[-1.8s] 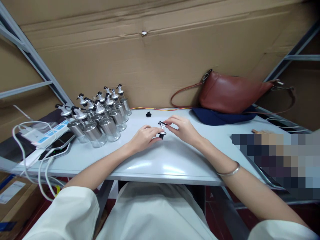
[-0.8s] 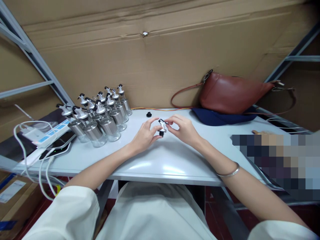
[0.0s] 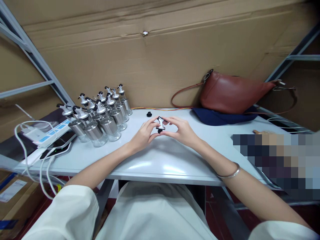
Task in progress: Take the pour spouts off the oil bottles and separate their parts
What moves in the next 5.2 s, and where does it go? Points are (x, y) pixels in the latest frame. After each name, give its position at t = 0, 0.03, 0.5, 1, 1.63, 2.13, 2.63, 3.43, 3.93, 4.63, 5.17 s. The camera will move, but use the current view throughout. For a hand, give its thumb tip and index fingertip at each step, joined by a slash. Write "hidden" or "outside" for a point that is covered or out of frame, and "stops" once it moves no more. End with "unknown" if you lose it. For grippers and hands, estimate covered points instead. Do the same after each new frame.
silver pour spout with black lever: (161, 125) (161, 125) (160, 126) (168, 117) (170, 114) (173, 112) (183, 106) (177, 111) (176, 111) (172, 115) (169, 118)
glass oil bottle with steel sleeve: hidden hidden hidden hidden hidden hidden (146, 99) (168, 144) stops
left hand: (159, 134)/(160, 126) (159, 134)/(160, 127) (159, 135)/(159, 129) (154, 121)/(156, 112) unknown
right hand: (160, 132)/(158, 119) (161, 132)/(158, 119) (162, 131)/(158, 124) (166, 124)/(162, 120) (166, 123)/(163, 121) (169, 119)/(166, 118) (178, 114)/(174, 110) (171, 132)/(171, 108) (169, 131)/(169, 112) (167, 133)/(165, 117) (170, 130)/(160, 123)

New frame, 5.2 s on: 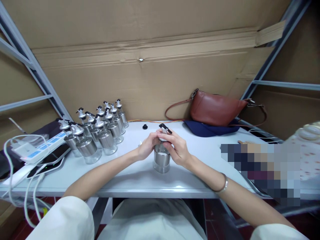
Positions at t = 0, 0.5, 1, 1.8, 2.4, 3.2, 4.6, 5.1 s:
silver pour spout with black lever: (163, 132) (169, 135) (66, 29) (88, 94) (92, 107) stops
glass oil bottle with steel sleeve: (162, 157) (165, 159) (102, 71) (92, 112) (95, 116) hidden hidden hidden
left hand: (162, 133)/(169, 136) (168, 144)/(172, 136) (91, 52)/(73, 30) (92, 100)/(87, 97) (98, 112)/(92, 106) (153, 148)/(155, 139) (188, 191)/(185, 172) (103, 125)/(100, 113)
right hand: (165, 143)/(156, 136) (174, 144)/(176, 125) (178, 136)/(181, 120) (167, 139)/(164, 129) (162, 140)/(158, 131) (148, 191)/(135, 167) (137, 167)/(134, 157) unknown

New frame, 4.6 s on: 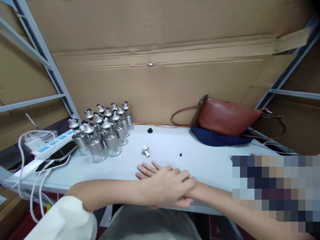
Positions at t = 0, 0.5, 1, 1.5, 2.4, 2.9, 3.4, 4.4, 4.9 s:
glass oil bottle with steel sleeve: (111, 141) (112, 141) (131, 144) (161, 148) (166, 155) (165, 161) (168, 166) (169, 171) (167, 176)
silver pour spout with black stopper: (106, 124) (107, 123) (131, 111) (159, 124) (168, 132) (168, 136) (170, 139) (173, 140) (175, 136)
thin black spout lever: hidden hidden (133, 101) (159, 118) (169, 126) (168, 131) (170, 133) (174, 132) (175, 127)
left hand: (194, 204)/(191, 182) (110, 126)/(108, 114) (132, 116)/(128, 106) (160, 130)/(157, 128) (169, 136)/(172, 133) (165, 141)/(171, 134) (167, 146)/(174, 144) (172, 151)/(177, 146) (168, 158)/(178, 152)

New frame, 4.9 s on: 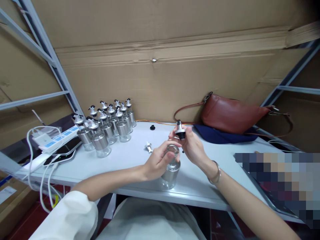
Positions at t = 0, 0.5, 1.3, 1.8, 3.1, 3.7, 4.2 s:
glass oil bottle with steel sleeve: (171, 171) (125, 144) (118, 137) stops
silver pour spout with black stopper: (179, 131) (178, 130) (165, 136) (163, 143) (161, 156) (163, 158) (163, 158)
thin black spout lever: (179, 123) (178, 123) (164, 131) (165, 140) (162, 151) (173, 141) (181, 134)
left hand: (172, 153)/(182, 148) (127, 135)/(123, 126) (169, 156)/(166, 143) (167, 149)/(161, 139) (167, 161)/(162, 164) (167, 163)/(165, 164) (168, 163)/(163, 160)
right hand: (189, 125)/(174, 132) (183, 126)/(173, 131) (167, 136)/(165, 135) (165, 144)/(163, 133) (159, 153)/(165, 150) (160, 151)/(159, 153) (180, 127)/(178, 129)

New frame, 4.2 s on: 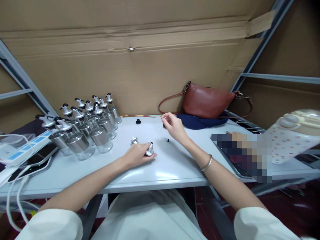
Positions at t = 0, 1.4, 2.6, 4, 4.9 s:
silver pour spout with black stopper: (150, 151) (151, 145) (151, 141) (148, 138) (151, 142)
small black spout tip cap: (152, 143) (153, 139) (153, 133) (169, 140) hidden
left hand: (154, 155)/(149, 152) (154, 151)/(151, 143) (154, 146)/(151, 144) (152, 141)/(147, 141) (156, 147)/(153, 140)
right hand: (162, 119)/(161, 121) (168, 131)/(164, 130) (151, 130)/(160, 136) (174, 140)/(169, 140) (151, 136)/(153, 138)

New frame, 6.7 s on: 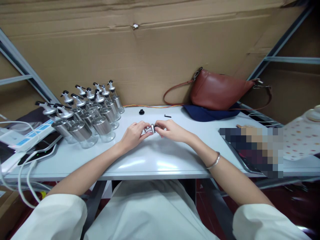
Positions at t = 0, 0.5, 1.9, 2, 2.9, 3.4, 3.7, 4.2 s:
silver pour spout with black stopper: (152, 129) (154, 129) (151, 124) (151, 125) (149, 127) (152, 128) (152, 127) (147, 124)
left hand: (152, 133)/(150, 129) (150, 132)/(151, 128) (147, 127)/(144, 124) (147, 127)/(144, 124) (146, 122)/(137, 133) (148, 126)/(145, 134) (149, 131)/(147, 129) (144, 119)/(138, 131)
right hand: (156, 129)/(159, 133) (157, 126)/(161, 134) (152, 123)/(157, 131) (152, 123)/(156, 131) (151, 130)/(156, 134) (155, 130)/(156, 132) (154, 125)/(161, 135) (152, 129)/(150, 127)

